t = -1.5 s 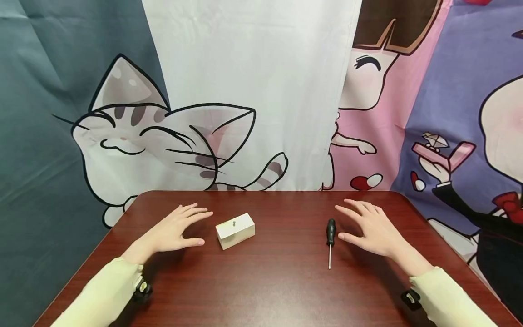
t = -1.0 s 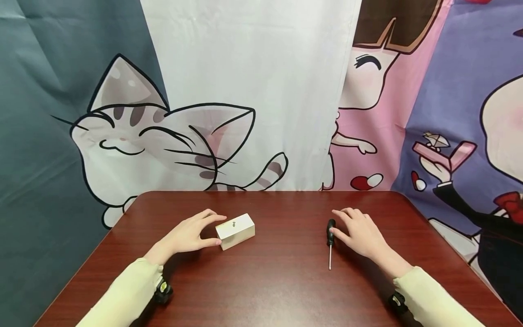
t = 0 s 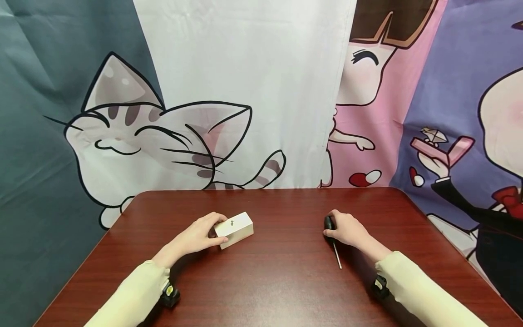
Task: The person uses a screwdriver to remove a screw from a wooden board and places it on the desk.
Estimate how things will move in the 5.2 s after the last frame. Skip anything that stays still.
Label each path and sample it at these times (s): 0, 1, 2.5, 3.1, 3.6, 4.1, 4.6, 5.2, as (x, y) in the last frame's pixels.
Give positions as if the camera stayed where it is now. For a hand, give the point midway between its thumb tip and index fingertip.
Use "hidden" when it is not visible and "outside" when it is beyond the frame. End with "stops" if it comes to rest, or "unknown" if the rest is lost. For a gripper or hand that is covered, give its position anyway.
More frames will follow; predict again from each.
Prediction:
pale wooden block: (234, 230) (243, 232) (277, 244) (281, 251) (282, 255) stops
black-handled screwdriver: (332, 238) (327, 224) (308, 202) (301, 211) (301, 217) (295, 220) stops
small metal screw: (232, 223) (242, 225) (276, 237) (279, 245) (280, 248) stops
left hand: (226, 232) (234, 233) (266, 244) (269, 251) (270, 254) stops
right hand: (327, 226) (323, 208) (313, 188) (308, 198) (306, 203) (296, 204) stops

